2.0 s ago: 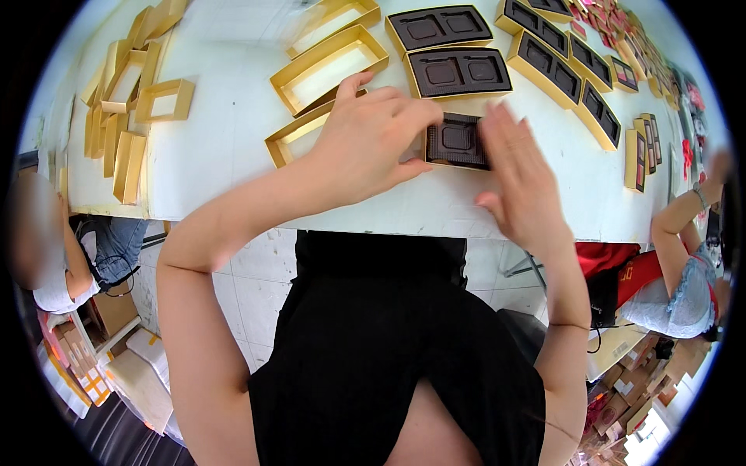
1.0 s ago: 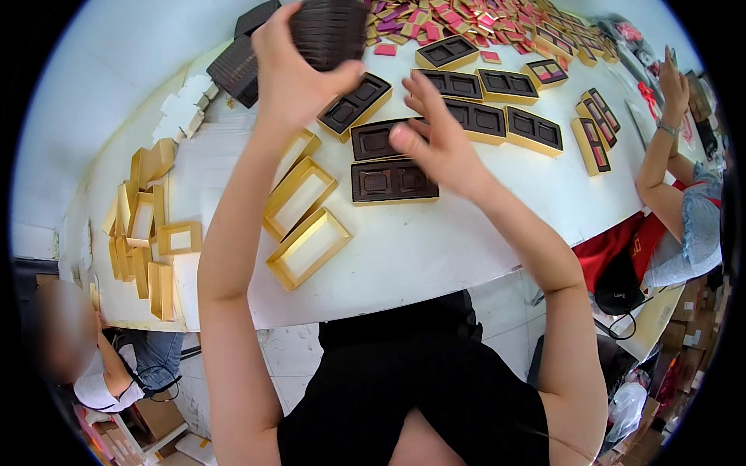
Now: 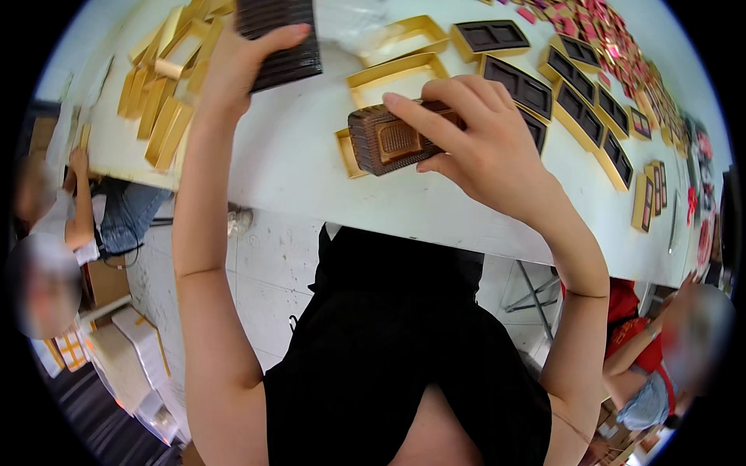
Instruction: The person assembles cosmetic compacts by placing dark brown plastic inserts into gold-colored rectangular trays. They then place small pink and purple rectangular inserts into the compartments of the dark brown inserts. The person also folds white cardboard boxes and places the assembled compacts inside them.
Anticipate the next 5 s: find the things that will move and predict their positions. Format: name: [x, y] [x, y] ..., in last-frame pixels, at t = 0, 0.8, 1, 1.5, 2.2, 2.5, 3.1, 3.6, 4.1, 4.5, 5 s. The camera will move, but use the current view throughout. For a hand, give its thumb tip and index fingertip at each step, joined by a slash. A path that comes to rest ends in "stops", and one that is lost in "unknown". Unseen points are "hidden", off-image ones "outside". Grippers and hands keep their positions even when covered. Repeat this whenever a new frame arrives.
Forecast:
stack of dark brown plastic inserts: [280, 41] [264, 76] [264, 76] [264, 76] [264, 76] [264, 75] [361, 85] [249, 18] [247, 34] stops
gold tray: [367, 151] [406, 184] [414, 190] [431, 181] [433, 203] [507, 161] [527, 165] stops
dark brown plastic insert: [402, 136] [416, 178] [423, 183] [433, 177] [438, 202] [514, 158] [532, 163] stops
gold tray: [396, 82] [396, 82] [396, 82] [396, 82] [396, 82] [396, 82] [396, 82] [396, 82] [399, 146] [395, 145] [413, 151]
dark brown plastic insert: hidden hidden hidden hidden hidden hidden hidden [403, 77] [405, 140] [400, 140] [413, 149]
small bunch of dark brown plastic inserts: hidden hidden hidden hidden hidden hidden hidden [320, 16] [328, 28] [328, 28] outside
left hand: [291, 32]/[278, 11] [390, 204]/[394, 149] [400, 209]/[411, 155] [397, 208]/[417, 181] [406, 217]/[425, 196] [267, 93]/[225, 66] [346, 120]/[329, 101] [311, 62]/[295, 16] [380, 165]/[394, 102] [375, 170]/[379, 132] [338, 12]/[337, 4]
right hand: [430, 162]/[404, 99] [428, 206]/[405, 149] [428, 211]/[414, 158] [474, 213]/[452, 178] [447, 237]/[435, 188] [499, 190]/[491, 139] [371, 121]/[393, 73] [414, 111]/[437, 59] [434, 165]/[392, 137] [425, 179]/[391, 145] [414, 93]/[438, 5]

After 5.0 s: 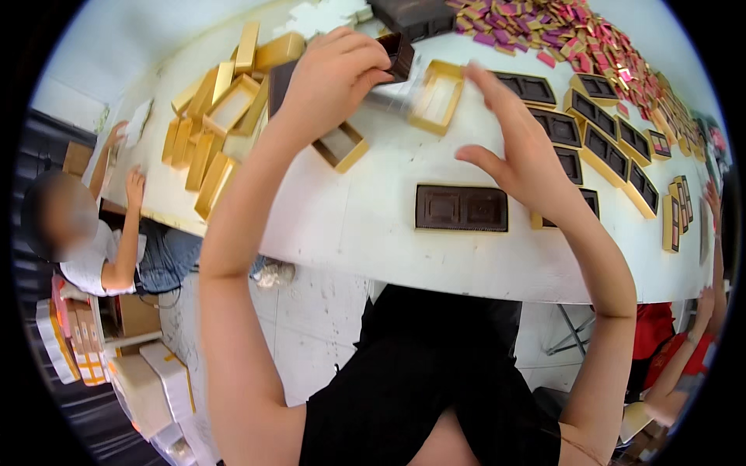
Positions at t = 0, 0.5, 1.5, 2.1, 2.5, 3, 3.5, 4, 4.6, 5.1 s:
gold tray: [460, 210] [460, 210] [460, 210] [460, 210] [460, 210] [482, 186] [453, 182] stops
dark brown plastic insert: [462, 207] [462, 207] [462, 207] [462, 207] [462, 207] [482, 183] [452, 181] stops
gold tray: [437, 97] [437, 97] [453, 150] [452, 147] [445, 152] [482, 131] [475, 130] stops
dark brown plastic insert: hidden [554, 57] [451, 128] [456, 141] [448, 148] [485, 126] [468, 125] [468, 125] hidden hidden
small bunch of dark brown plastic inserts: [393, 56] [402, 42] [386, 36] stops
gold tray with brown insert: [604, 155] [604, 155] [604, 155] [604, 155] [604, 155] [598, 153] [571, 145] [576, 172] stops
gold tray with brown insert: [641, 189] [641, 189] [641, 189] [641, 189] [641, 189] [647, 198] [623, 217] [610, 219] stops
gold tray with brown insert: [592, 114] [592, 114] [592, 114] [592, 114] [592, 114] [592, 114] [574, 88] [548, 90] stops
gold tray with brown insert: [633, 142] [633, 142] [633, 142] [633, 142] [633, 142] [632, 141] [596, 139] [598, 152] stops
gold tray with brown insert: [594, 87] [594, 87] [594, 87] [594, 87] [594, 87] [594, 87] [594, 87] [574, 111] stops
pink and gold rectangular piece: hidden hidden hidden hidden [622, 109] [622, 109] [622, 109] [622, 109] [597, 109] [582, 118]
left hand: [381, 81]/[381, 74] [414, 49]/[392, 34] [446, 180]/[435, 97] [446, 175]/[429, 120] [426, 167]/[432, 109] [474, 213]/[505, 147] [563, 106]/[577, 66] [570, 137]/[590, 118] [567, 123]/[570, 81] [570, 125]/[569, 90]
right hand: [458, 158]/[473, 73] [535, 65]/[554, 24] [459, 160]/[441, 107] [456, 172]/[443, 132] [434, 178]/[425, 124] [598, 175]/[612, 138] [569, 195]/[581, 160] [617, 128]/[617, 112] [605, 100]/[597, 90] [592, 125]/[588, 102]

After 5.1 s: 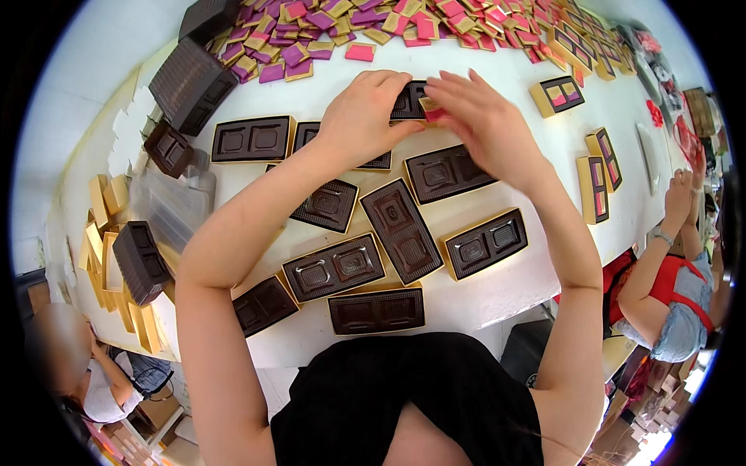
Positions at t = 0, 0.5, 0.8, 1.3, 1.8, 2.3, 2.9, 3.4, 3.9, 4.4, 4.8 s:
gold tray with brown insert: [451, 172] [451, 172] [451, 172] [451, 172] [451, 172] [451, 172] [449, 131] [445, 115] [441, 117] [440, 113] [442, 110]
gold tray with brown insert: [417, 103] [419, 102] [426, 111] [423, 99] [423, 95] [483, 88] [545, 96] stops
pink and gold rectangular piece: [432, 108] [438, 100] [558, 96] stops
purple and gold rectangular piece: hidden hidden hidden [368, 14] [401, 99] [470, 87] [538, 95] stops
pink and gold rectangular piece: hidden hidden hidden hidden hidden hidden [451, 21] [468, 113] [456, 116] [458, 108] [458, 108]
purple and gold rectangular piece: hidden hidden hidden hidden hidden hidden hidden hidden hidden [332, 38] [420, 45]
left hand: [416, 126]/[406, 78] [417, 128]/[402, 77] [410, 133]/[412, 84] [413, 127]/[398, 74] [414, 121]/[390, 68] [431, 166]/[450, 121] [409, 151]/[439, 126] [410, 134]/[422, 106] [412, 134]/[425, 110] [419, 143]/[424, 109] [419, 136]/[413, 97]
right hand: [443, 121]/[431, 92] [429, 84]/[428, 73] [362, 59]/[348, 45] [378, 19]/outside [415, 145]/[410, 93] [481, 119]/[478, 80] [446, 27]/[457, 23] [494, 126]/[474, 108] [481, 141]/[450, 121] [341, 43]/[344, 28] [415, 42]/[409, 34]

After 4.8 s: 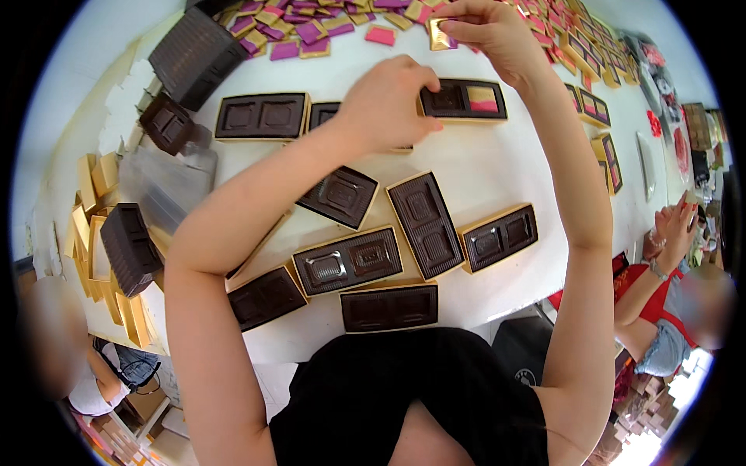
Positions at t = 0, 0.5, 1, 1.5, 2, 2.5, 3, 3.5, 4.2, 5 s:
gold tray with brown insert: [425, 225] [425, 225] [425, 225] [425, 225] [425, 225] [425, 225] [443, 184] [457, 175] stops
gold tray with brown insert: [498, 236] [498, 236] [498, 236] [498, 236] [498, 236] [498, 236] [498, 236] [498, 236] [462, 107] [462, 111]
gold tray with brown insert: [462, 100] [459, 95] [467, 100] [462, 101] [466, 106] [478, 113] [572, 104] [573, 111] stops
purple and gold rectangular piece: [442, 34] [448, 70] [448, 64] [466, 66] [451, 103] [459, 109] hidden hidden [573, 99] [573, 99]
pink and gold rectangular piece: hidden hidden hidden hidden hidden hidden hidden [492, 26] [520, 98] [488, 113]
left hand: [434, 125]/[430, 85] [435, 120]/[425, 69] [437, 130]/[435, 81] [441, 134]/[430, 74] [438, 129]/[435, 71] [444, 140]/[448, 74] [427, 200]/[444, 145] [457, 217]/[499, 165] [459, 128]/[453, 82] [458, 134]/[464, 87]
right hand: [438, 31]/[432, 22] [468, 85]/[469, 67] [451, 65]/[448, 39] [458, 79]/[463, 57] [471, 141]/[458, 106] [464, 125]/[454, 86] [548, 71]/[546, 51] [495, 21]/[491, 13] [508, 93]/[518, 87] [487, 144]/[481, 105]

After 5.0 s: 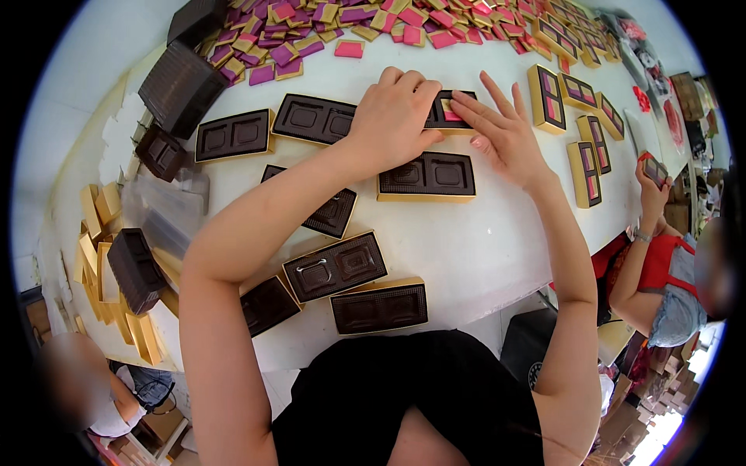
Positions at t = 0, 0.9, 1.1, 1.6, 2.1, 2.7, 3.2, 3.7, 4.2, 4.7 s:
gold tray with brown insert: [427, 176] [427, 176] [427, 176] [450, 167] [442, 152] [450, 135] [445, 125] stops
gold tray with brown insert: [437, 112] [447, 106] [450, 103] [443, 94] [443, 94] [443, 94] [434, 82] [439, 88] [441, 84] [441, 82]
pink and gold rectangular piece: [455, 111] [466, 99] stops
pink and gold rectangular piece: hidden [445, 39] [472, 76] [483, 148] [464, 151] [462, 124] stops
purple and gold rectangular piece: hidden hidden hidden hidden hidden [359, 15] [443, 55] [420, 81] stops
left hand: [435, 135]/[435, 88] [431, 129]/[422, 69] [434, 128]/[423, 68] [427, 189]/[446, 146] [448, 176]/[463, 104] [454, 161]/[459, 103] [429, 120]/[405, 62] [421, 114]/[395, 49] [422, 115]/[404, 52] [424, 114]/[402, 56]
right hand: [463, 141]/[454, 104] [451, 30]/[440, 19] [474, 63]/[453, 50] [490, 148]/[495, 142] [454, 191]/[469, 148] [368, 21]/[359, 6] [445, 49]/[446, 38] [424, 69]/[414, 68] [434, 85]/[445, 75] [421, 68]/[417, 60]

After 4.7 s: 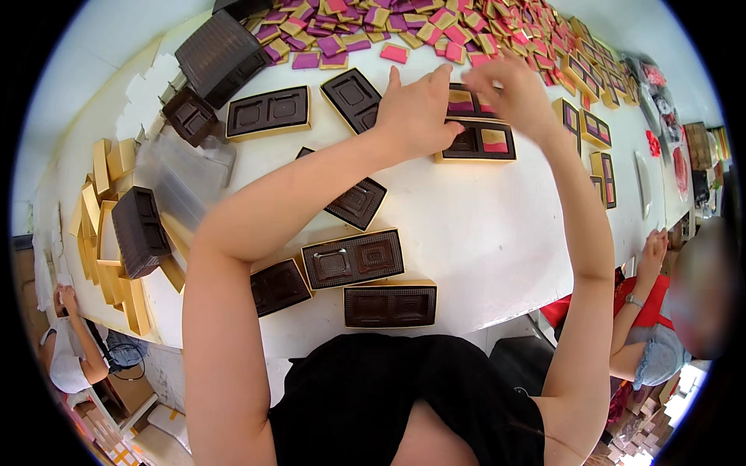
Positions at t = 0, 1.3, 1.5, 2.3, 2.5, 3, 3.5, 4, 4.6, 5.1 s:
gold tray with brown insert: [476, 142] [476, 142] [476, 142] [477, 142] [478, 141] [491, 144] [544, 139] [541, 133] stops
gold tray with brown insert: [476, 101] [475, 103] [475, 102] [478, 103] [478, 103] [476, 103] [572, 146] stops
gold tray with brown insert: [356, 103] [356, 103] [356, 103] [356, 103] [356, 103] [356, 103] [384, 107] [430, 121] [437, 115] [439, 120]
purple and gold rectangular piece: [460, 100] [460, 100] [460, 100] [460, 100] [460, 100] [461, 102] hidden hidden [570, 133] [570, 133]
purple and gold rectangular piece: hidden [501, 101] [500, 113] [467, 136] [463, 137] [478, 140] [540, 129] [537, 121] stops
pink and gold rectangular piece: hidden hidden hidden hidden hidden hidden hidden [482, 38] [454, 114] [460, 117]
left hand: [456, 129]/[445, 70] [455, 128]/[448, 79] [452, 128]/[444, 81] [440, 107]/[447, 78] [438, 106]/[446, 78] [453, 71]/[448, 36] [381, 140]/[410, 98] [425, 149]/[441, 100] [422, 143]/[427, 91] [425, 145]/[432, 96]
right hand: [462, 85]/[458, 77] [491, 109]/[489, 74] [486, 132]/[505, 94] [471, 163]/[463, 145] [460, 170]/[455, 147] [455, 146]/[472, 93] [543, 122]/[557, 107] [477, 46]/[478, 28] [452, 128]/[466, 98] [381, 51]/[374, 39]

